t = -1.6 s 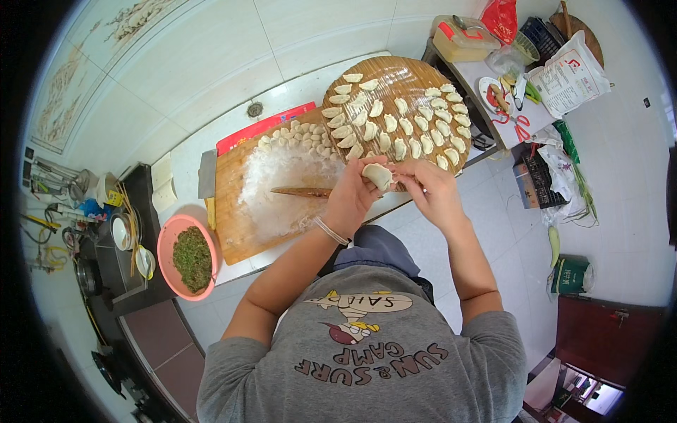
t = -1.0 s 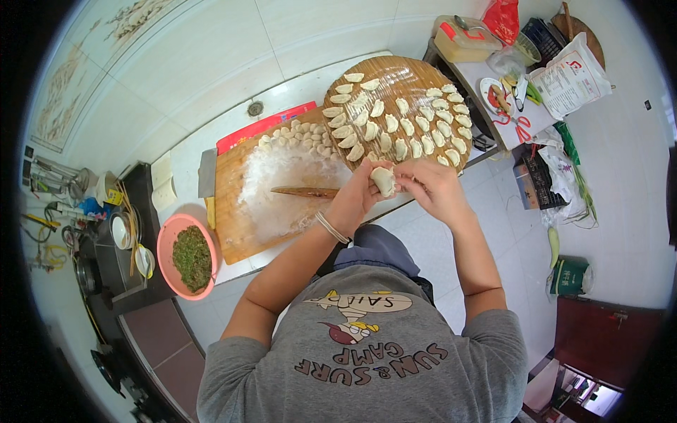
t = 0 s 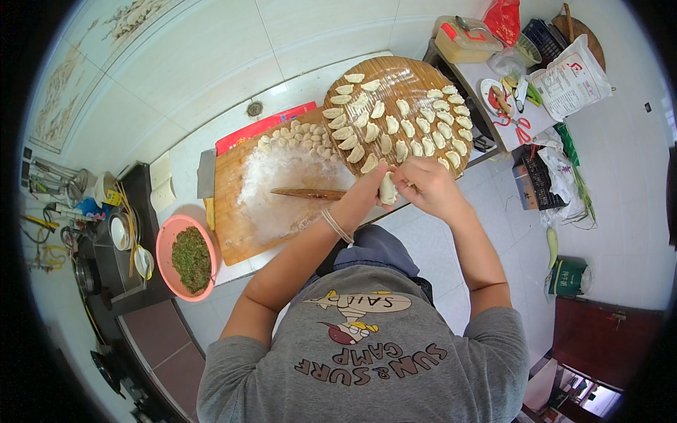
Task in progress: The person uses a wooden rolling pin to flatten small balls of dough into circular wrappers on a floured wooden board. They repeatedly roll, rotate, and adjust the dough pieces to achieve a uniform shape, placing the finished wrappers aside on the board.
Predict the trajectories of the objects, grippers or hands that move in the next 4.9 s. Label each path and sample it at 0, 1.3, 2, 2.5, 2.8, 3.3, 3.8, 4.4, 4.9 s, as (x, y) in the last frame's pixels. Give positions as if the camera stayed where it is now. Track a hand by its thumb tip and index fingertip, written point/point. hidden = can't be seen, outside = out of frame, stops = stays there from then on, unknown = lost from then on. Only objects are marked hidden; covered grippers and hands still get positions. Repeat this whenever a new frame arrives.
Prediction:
pleated dumpling: (388, 189) (397, 172) (410, 97) stops
tapered wooden rolling pin: (323, 195) (323, 195) (323, 195) (323, 195) (319, 195) (348, 201) (351, 209) (335, 198) (326, 193)
left hand: (379, 160)/(400, 173) (384, 144)/(408, 160) (378, 129)/(386, 143) (301, 182)/(311, 183) (298, 209)/(299, 208) (318, 161)/(312, 154) (290, 201)/(291, 192) (304, 192)/(287, 180) (272, 194)/(259, 184)
right hand: (401, 187)/(399, 180) (399, 170)/(398, 159) (410, 103)/(412, 96) (369, 108)/(370, 100) (329, 202)/(326, 191) (358, 214)/(358, 200) (361, 227)/(365, 214) (345, 218)/(348, 203) (339, 209)/(338, 194)

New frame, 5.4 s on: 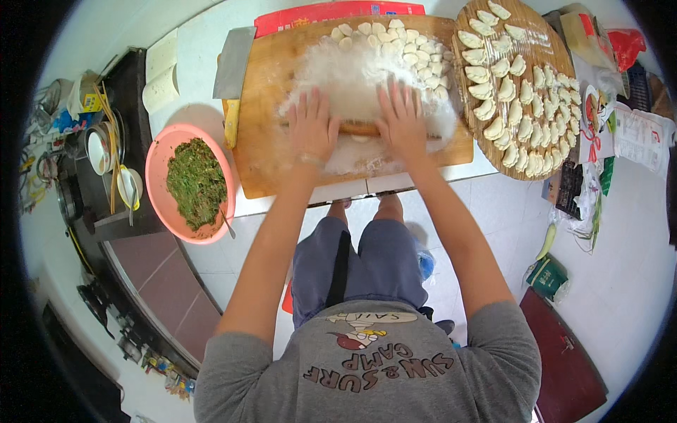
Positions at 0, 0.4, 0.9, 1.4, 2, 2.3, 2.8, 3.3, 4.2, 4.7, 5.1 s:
tapered wooden rolling pin: (360, 128) (354, 127) (389, 100) (360, 123) (363, 147) (370, 122) (404, 102) (368, 136) (370, 122) (393, 110) (361, 112)
round piece of dough: (360, 137) (360, 137) (360, 133) (362, 135) (362, 135) (362, 135) (370, 137) (363, 124) (370, 123) (359, 130) (359, 130)
left hand: (335, 118)/(325, 92) (331, 119)/(319, 92) (364, 146)/(358, 121) (333, 131)/(316, 103) (342, 164)/(329, 136) (344, 123)/(327, 103) (369, 140)/(364, 135) (333, 144)/(321, 124) (353, 131)/(366, 109) (332, 126)/(326, 117) (334, 106)/(321, 81)
right hand: (375, 123)/(378, 94) (373, 113)/(373, 85) (404, 130)/(412, 119) (377, 110)/(378, 81) (382, 147)/(382, 115) (399, 135)/(400, 119) (420, 143)/(427, 131) (401, 155)/(402, 136) (392, 137)/(395, 123) (412, 139)/(418, 125) (381, 109)/(384, 82)

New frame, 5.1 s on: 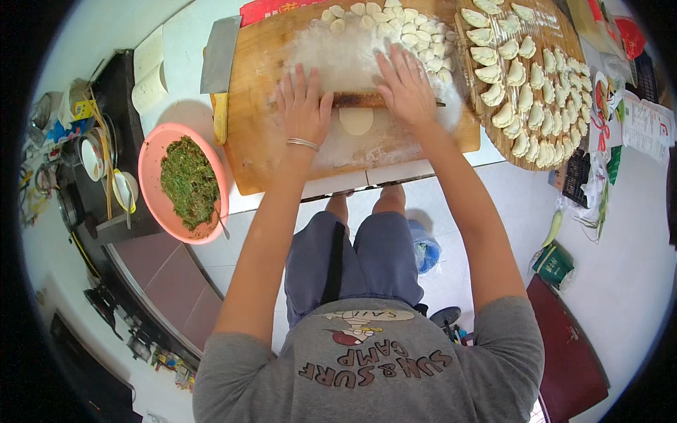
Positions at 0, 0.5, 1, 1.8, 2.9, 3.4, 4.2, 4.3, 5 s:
tapered wooden rolling pin: (358, 99) (381, 82) (405, 90) (398, 86) (397, 89) (350, 110) (351, 107) (353, 120) (359, 136)
round piece of dough: (357, 118) (357, 118) (367, 119) (276, 67) stops
round piece of dough: (337, 25) (337, 25) (337, 25) (337, 25) (337, 25) (337, 25) (358, 116) (360, 128) (357, 127)
left hand: (328, 95)/(313, 68) (341, 102)/(327, 77) (361, 118)/(354, 115) (340, 37)/(335, 28) (375, 102)/(357, 74) (318, 102)/(304, 74) (348, 138)/(353, 111) (352, 134)/(359, 116) (323, 131)/(315, 104)
right hand: (379, 95)/(381, 66) (407, 118)/(413, 103) (424, 137)/(429, 128) (419, 136)/(422, 126) (423, 135)/(428, 123) (374, 107)/(374, 78) (375, 129)/(382, 119) (379, 134)/(385, 129) (384, 144)/(388, 122)

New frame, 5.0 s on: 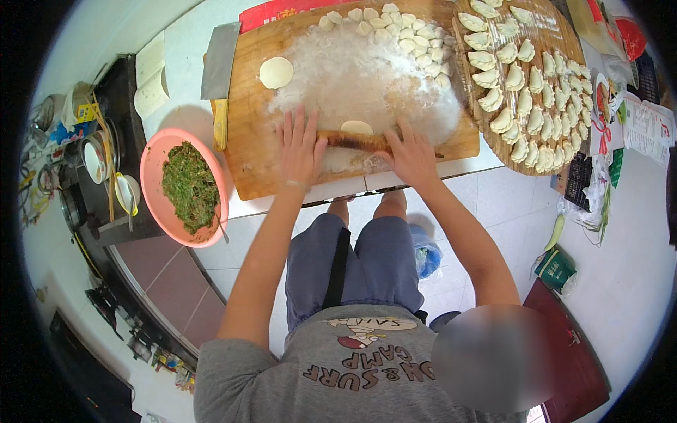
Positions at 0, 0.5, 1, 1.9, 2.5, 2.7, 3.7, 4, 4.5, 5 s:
tapered wooden rolling pin: (358, 141) (355, 109) (359, 115) (406, 101) (345, 107) (354, 131) (409, 84) (409, 97) (380, 123) (369, 95)
left hand: (321, 136)/(313, 109) (330, 89)/(318, 60) (333, 113)/(317, 88) (348, 135)/(341, 128) (311, 102)/(296, 74) (317, 136)/(303, 108) (389, 118)/(381, 82) (360, 156)/(373, 123) (332, 140)/(309, 105) (355, 111)/(320, 85)
right hand: (383, 148)/(387, 127) (387, 88)/(398, 57) (395, 129)/(397, 133) (433, 136)/(426, 147) (369, 95)/(377, 61) (378, 138)/(379, 110) (423, 130)/(422, 127) (427, 139)/(428, 133) (408, 148)/(415, 129) (392, 113)/(398, 94)

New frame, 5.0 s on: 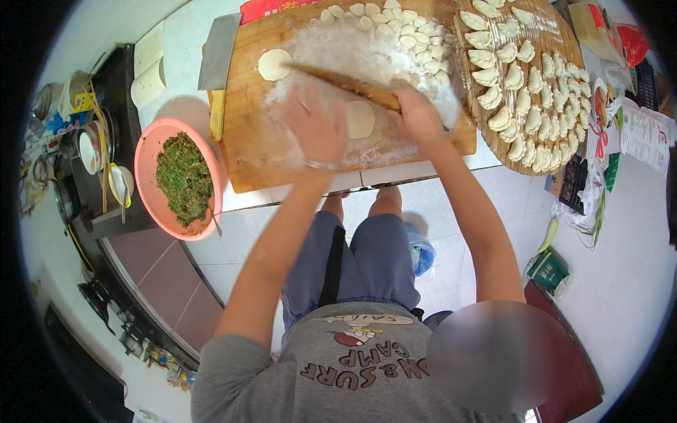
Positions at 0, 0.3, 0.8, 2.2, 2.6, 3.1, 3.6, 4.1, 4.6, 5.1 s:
tapered wooden rolling pin: (366, 91) (398, 70) (404, 87) (343, 123) (357, 97) (395, 95) (401, 92) (390, 91) (376, 114) (344, 138)
round piece of dough: (360, 119) (360, 119) (360, 119) (360, 119) (360, 119) (342, 131) (320, 80) (306, 46) stops
round piece of dough: (327, 17) (327, 17) (327, 17) (327, 17) (327, 17) (327, 17) (341, 71) (355, 129) stops
left hand: (351, 107)/(317, 80) (383, 139)/(376, 104) (356, 113)/(351, 95) (309, 126)/(297, 96) (321, 119)/(304, 93) (336, 116)/(330, 111) (324, 23)/(315, 10) (361, 128)/(349, 101) (321, 122)/(297, 93) (315, 136)/(302, 107)
right hand: (388, 110)/(395, 91) (414, 114)/(424, 101) (422, 126)/(432, 113) (369, 119)/(373, 85) (386, 125)/(393, 111) (414, 138)/(419, 130) (420, 139)/(424, 129) (413, 137)/(419, 127) (400, 137)/(408, 120) (370, 129)/(368, 98)

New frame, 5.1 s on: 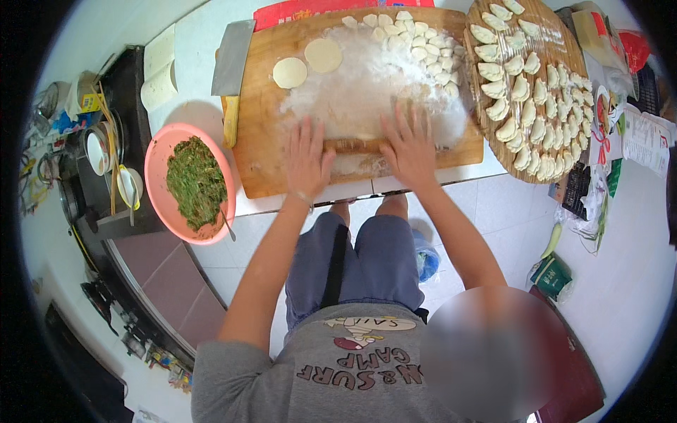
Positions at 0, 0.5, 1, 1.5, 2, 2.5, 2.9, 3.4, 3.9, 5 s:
tapered wooden rolling pin: (360, 146) (370, 128) (410, 97) (368, 147) (362, 136) (372, 125) (398, 113) (348, 143) (352, 123) (370, 150)
round piece of dough: (368, 141) (368, 141) (373, 136) (362, 135) (372, 134) (383, 131) (360, 163) (346, 133) stops
left hand: (331, 143)/(320, 114) (338, 130)/(322, 106) (369, 136)/(364, 131) (330, 155)/(317, 131) (340, 135)/(329, 103) (376, 130)/(373, 120) (358, 150)/(361, 143) (313, 141)/(299, 116) (322, 118)/(309, 89) (318, 162)/(303, 140)
right hand: (385, 138)/(385, 108) (401, 148)/(405, 130) (428, 142)/(435, 133) (401, 158)/(405, 140) (384, 147)/(394, 116) (402, 150)/(407, 130) (416, 146)/(420, 138) (369, 144)/(371, 116) (373, 138)/(371, 112) (395, 160)/(397, 140)

